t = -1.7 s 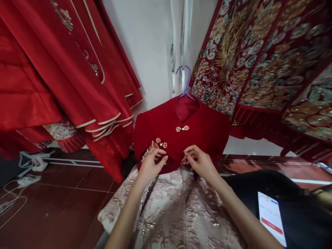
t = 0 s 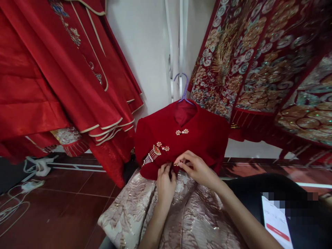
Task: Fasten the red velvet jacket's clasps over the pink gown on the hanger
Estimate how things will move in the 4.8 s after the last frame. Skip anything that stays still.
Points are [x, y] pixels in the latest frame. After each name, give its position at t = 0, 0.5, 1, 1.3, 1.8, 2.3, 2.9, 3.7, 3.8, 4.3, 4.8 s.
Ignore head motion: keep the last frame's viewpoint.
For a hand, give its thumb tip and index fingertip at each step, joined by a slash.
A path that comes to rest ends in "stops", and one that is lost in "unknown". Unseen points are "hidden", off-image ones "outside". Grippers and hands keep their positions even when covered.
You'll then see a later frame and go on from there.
left hand: [172, 172]/[174, 163] [176, 175]/[173, 163] [170, 170]/[171, 166] [169, 165]/[168, 163] [171, 167]/[168, 164] [170, 169]/[169, 165] [157, 167]/[156, 164] [171, 169]/[170, 169] [171, 169]/[170, 169] [170, 169]/[170, 171] [163, 148]/[165, 148]
right hand: [180, 163]/[176, 164] [180, 163]/[176, 165] [180, 165]/[174, 165] [177, 167]/[172, 166] [174, 164]/[169, 163] [174, 165]/[169, 163] [190, 151]/[186, 150] [178, 167]/[175, 164] [176, 168]/[175, 164] [174, 170]/[172, 168] [187, 173]/[185, 170]

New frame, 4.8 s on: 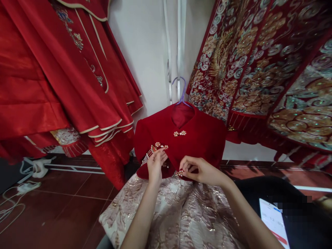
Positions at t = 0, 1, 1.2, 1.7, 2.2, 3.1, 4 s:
red velvet jacket: [181, 143] [182, 144] [182, 143] [183, 144] [180, 122] [188, 147] [188, 147]
pink brocade gown: [173, 213] [173, 213] [173, 213] [173, 213] [173, 213] [174, 197] [173, 202]
left hand: [161, 150]/[163, 150] [179, 142]/[181, 138] [182, 138]/[182, 134] [183, 135]/[184, 134] unknown
right hand: [184, 174]/[182, 171] [195, 184]/[189, 182] [200, 186]/[193, 182] [196, 139]/[192, 134] [205, 130]/[211, 122] [215, 132]/[215, 127] [226, 158]/[224, 162]

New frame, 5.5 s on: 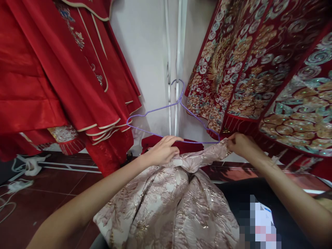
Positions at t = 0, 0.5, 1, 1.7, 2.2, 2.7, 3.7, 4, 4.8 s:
red velvet jacket: [184, 147] [184, 147] [184, 147] [184, 147] hidden hidden [182, 145] [180, 143] [179, 130]
pink brocade gown: [170, 202] [170, 202] [170, 202] [170, 192] [169, 194] [170, 195] [171, 190] stops
left hand: [177, 153]/[178, 156] [174, 152]/[175, 156] [174, 152]/[176, 156] [143, 123]/[145, 122] [132, 127]/[134, 127] [133, 128]/[135, 128] [144, 142]/[143, 142] [146, 152]/[144, 151] [142, 112]/[140, 110]
right hand: [229, 142]/[228, 143] [231, 142]/[230, 142] [230, 138]/[228, 136] [209, 119]/[207, 119] stops

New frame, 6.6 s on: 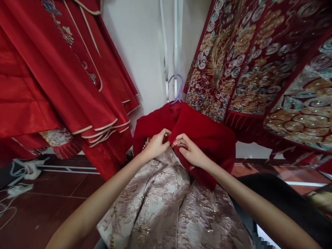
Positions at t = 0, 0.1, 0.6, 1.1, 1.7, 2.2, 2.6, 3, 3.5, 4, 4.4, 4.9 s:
red velvet jacket: [184, 133] [182, 137] [180, 141] [180, 142] [179, 141] [180, 142] [179, 140] [179, 141] [178, 143] stops
left hand: [171, 142]/[174, 137] [171, 141]/[173, 136] [170, 142]/[171, 139] [176, 142]/[175, 141] [176, 140]/[175, 140] [175, 140]/[175, 141] [172, 141]/[175, 141] [175, 146]/[178, 139] [156, 165]/[160, 154] [153, 163]/[153, 164] [166, 177]/[172, 172] [172, 181]/[176, 178]
right hand: [180, 149]/[177, 141] [183, 147]/[180, 135] [180, 140]/[177, 138] [180, 140]/[176, 138] [179, 139]/[179, 136] [179, 140]/[178, 135] [178, 141]/[175, 134] [178, 138]/[177, 131] [187, 146]/[186, 140] [175, 165]/[175, 151] [188, 159]/[191, 156] [176, 167]/[172, 162]

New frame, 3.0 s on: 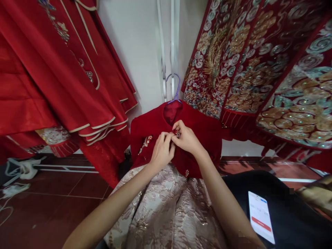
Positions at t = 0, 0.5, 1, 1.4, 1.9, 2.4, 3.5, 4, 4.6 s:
left hand: [172, 144]/[174, 137] [153, 163]/[157, 152] [151, 162]/[150, 162] [163, 175]/[169, 170] [169, 179]/[173, 175] [150, 153]/[147, 147] [151, 145]/[150, 142] [150, 158]/[148, 154] [157, 170]/[153, 169]
right hand: [175, 136]/[174, 130] [183, 144]/[182, 138] [172, 163]/[171, 149] [185, 156]/[187, 154] [172, 165]/[168, 159] [167, 165]/[170, 160] [155, 143]/[152, 141] [168, 153]/[164, 151] [168, 166]/[169, 163]

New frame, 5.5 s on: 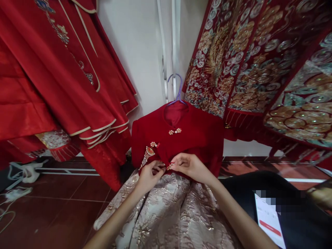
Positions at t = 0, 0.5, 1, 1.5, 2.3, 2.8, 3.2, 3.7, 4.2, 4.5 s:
left hand: [167, 169]/[166, 167] [165, 169]/[165, 168] [167, 169]/[164, 168] [163, 167]/[161, 166] [163, 169]/[162, 167] [158, 169]/[159, 166] [157, 170]/[160, 169] [162, 169]/[162, 168] stops
right hand: [173, 167]/[173, 163] [170, 163]/[169, 162] [169, 165]/[168, 163] [168, 165]/[166, 163] [167, 165]/[165, 163] [168, 167]/[166, 164] [176, 164]/[175, 163] [168, 167]/[167, 164] [166, 170]/[166, 168] [167, 169]/[167, 167]

